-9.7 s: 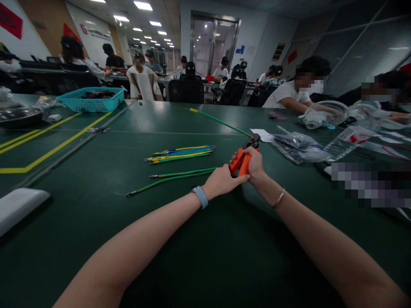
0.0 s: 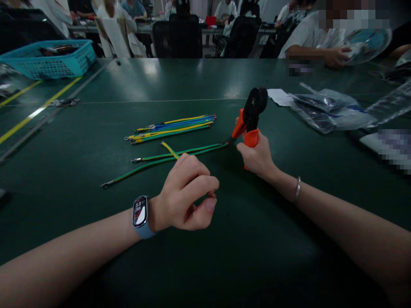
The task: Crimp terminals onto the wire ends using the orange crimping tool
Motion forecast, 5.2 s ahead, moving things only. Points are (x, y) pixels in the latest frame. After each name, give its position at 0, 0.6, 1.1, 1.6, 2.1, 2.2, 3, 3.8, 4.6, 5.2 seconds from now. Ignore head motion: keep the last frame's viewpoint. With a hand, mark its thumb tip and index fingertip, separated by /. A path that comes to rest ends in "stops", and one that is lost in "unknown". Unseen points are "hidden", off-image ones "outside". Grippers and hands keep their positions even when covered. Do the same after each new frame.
green-yellow wire: (187, 169) (188, 169) (187, 167) (177, 162) (177, 162) (176, 162) (162, 144) (164, 149) stops
left hand: (213, 196)/(219, 195) (211, 199)/(220, 197) (212, 197)/(219, 196) (214, 194)/(220, 192) (213, 190)/(220, 191) (214, 189)/(221, 191) (205, 135)/(204, 134) (200, 133)/(198, 132) (201, 135)/(196, 138) (198, 134)/(202, 131)

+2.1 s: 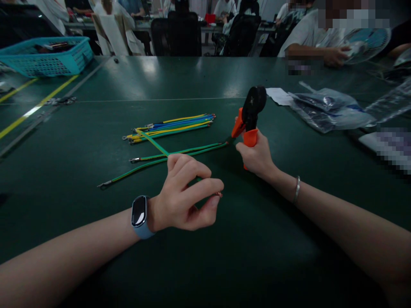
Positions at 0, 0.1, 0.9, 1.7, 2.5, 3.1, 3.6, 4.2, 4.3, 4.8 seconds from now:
orange crimping tool: (249, 123) (248, 123) (247, 123) (246, 124) (247, 123) (247, 123) (249, 124) (239, 127) stops
green-yellow wire: (177, 162) (175, 162) (161, 143) (162, 149) stops
green-yellow wire: (171, 133) (171, 133) (171, 133) (171, 133) (163, 132) (171, 130) (183, 112) hidden hidden hidden
left hand: (212, 190)/(219, 191) (214, 190)/(221, 191) (204, 135)/(203, 134) (199, 133)/(198, 131) (201, 135)/(196, 138) (198, 133)/(202, 131) (202, 131)/(208, 132) stops

